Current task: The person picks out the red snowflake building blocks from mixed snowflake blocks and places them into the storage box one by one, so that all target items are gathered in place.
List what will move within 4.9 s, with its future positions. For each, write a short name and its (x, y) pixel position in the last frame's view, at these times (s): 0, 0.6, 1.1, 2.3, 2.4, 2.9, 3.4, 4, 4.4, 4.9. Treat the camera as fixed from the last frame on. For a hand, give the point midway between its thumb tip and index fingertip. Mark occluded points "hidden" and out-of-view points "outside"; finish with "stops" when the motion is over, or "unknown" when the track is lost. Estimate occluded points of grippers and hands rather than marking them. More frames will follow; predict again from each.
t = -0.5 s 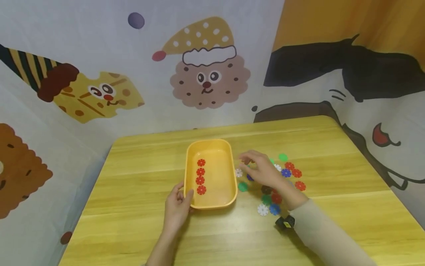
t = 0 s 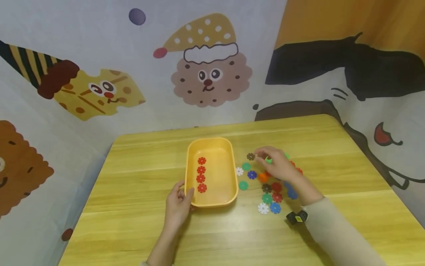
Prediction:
red snowflake block: (269, 172) (269, 172) (269, 172) (269, 168) (268, 169) (264, 164) (249, 158) (226, 158) (211, 165) (204, 185)
right hand: (256, 157) (268, 159) (269, 170) (269, 171) (268, 171) (264, 167) (247, 161) (225, 161) (211, 168) (204, 189)

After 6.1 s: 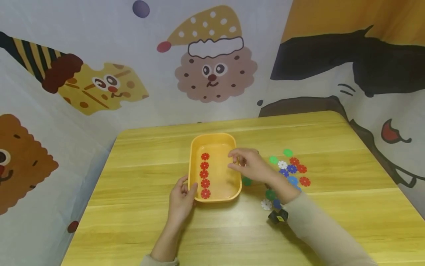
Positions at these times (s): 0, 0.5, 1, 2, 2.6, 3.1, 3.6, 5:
red snowflake block: (294, 161) (294, 161) hidden hidden (295, 160) (297, 157) (296, 157) (274, 149)
right hand: (229, 163) (248, 159) (264, 157) (290, 155) (296, 158) (297, 157) (296, 159) (274, 151)

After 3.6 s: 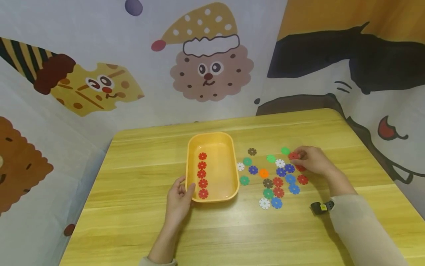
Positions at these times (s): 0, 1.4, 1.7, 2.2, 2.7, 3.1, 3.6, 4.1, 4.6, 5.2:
red snowflake block: (294, 156) (271, 148) (256, 148) (246, 149) (236, 149) (227, 147) (218, 144) (213, 147) (213, 154) (216, 154)
right hand: (294, 157) (271, 150) (256, 151) (246, 151) (235, 151) (226, 149) (217, 146) (213, 149) (213, 148) (228, 143)

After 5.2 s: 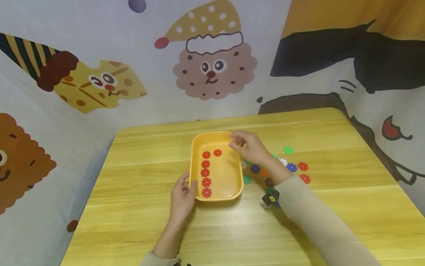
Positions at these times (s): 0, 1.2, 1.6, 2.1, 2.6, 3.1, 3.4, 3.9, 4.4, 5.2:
red snowflake block: (280, 181) (280, 181) (280, 181) (280, 181) (280, 181) (278, 176) (278, 176) (277, 175) (276, 170) (275, 171)
right hand: (230, 142) (259, 150) (262, 156) (271, 165) (280, 177) (279, 177) (279, 179) (279, 178) (276, 174) (274, 174)

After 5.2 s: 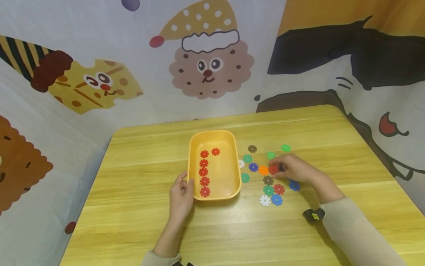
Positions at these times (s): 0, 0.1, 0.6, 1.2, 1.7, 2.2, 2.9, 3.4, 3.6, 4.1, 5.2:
red snowflake block: (273, 169) (274, 169) (272, 163) (263, 157) (251, 153) (239, 152) (224, 152) (217, 155) (217, 157) (216, 160) (215, 160)
right hand: (272, 173) (272, 173) (272, 169) (261, 159) (250, 155) (237, 154) (222, 155) (214, 158) (216, 160) (216, 161) (237, 145)

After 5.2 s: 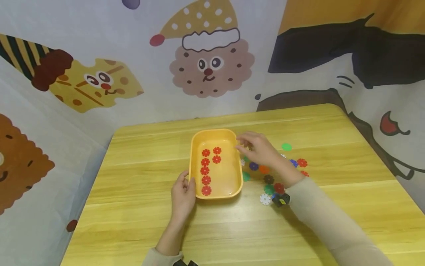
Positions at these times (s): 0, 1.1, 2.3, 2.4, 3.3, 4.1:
red snowflake block: (279, 188) (279, 188) (279, 188) (279, 188) (278, 180) (278, 173)
right hand: (237, 144) (260, 159) (274, 176) (275, 178) stops

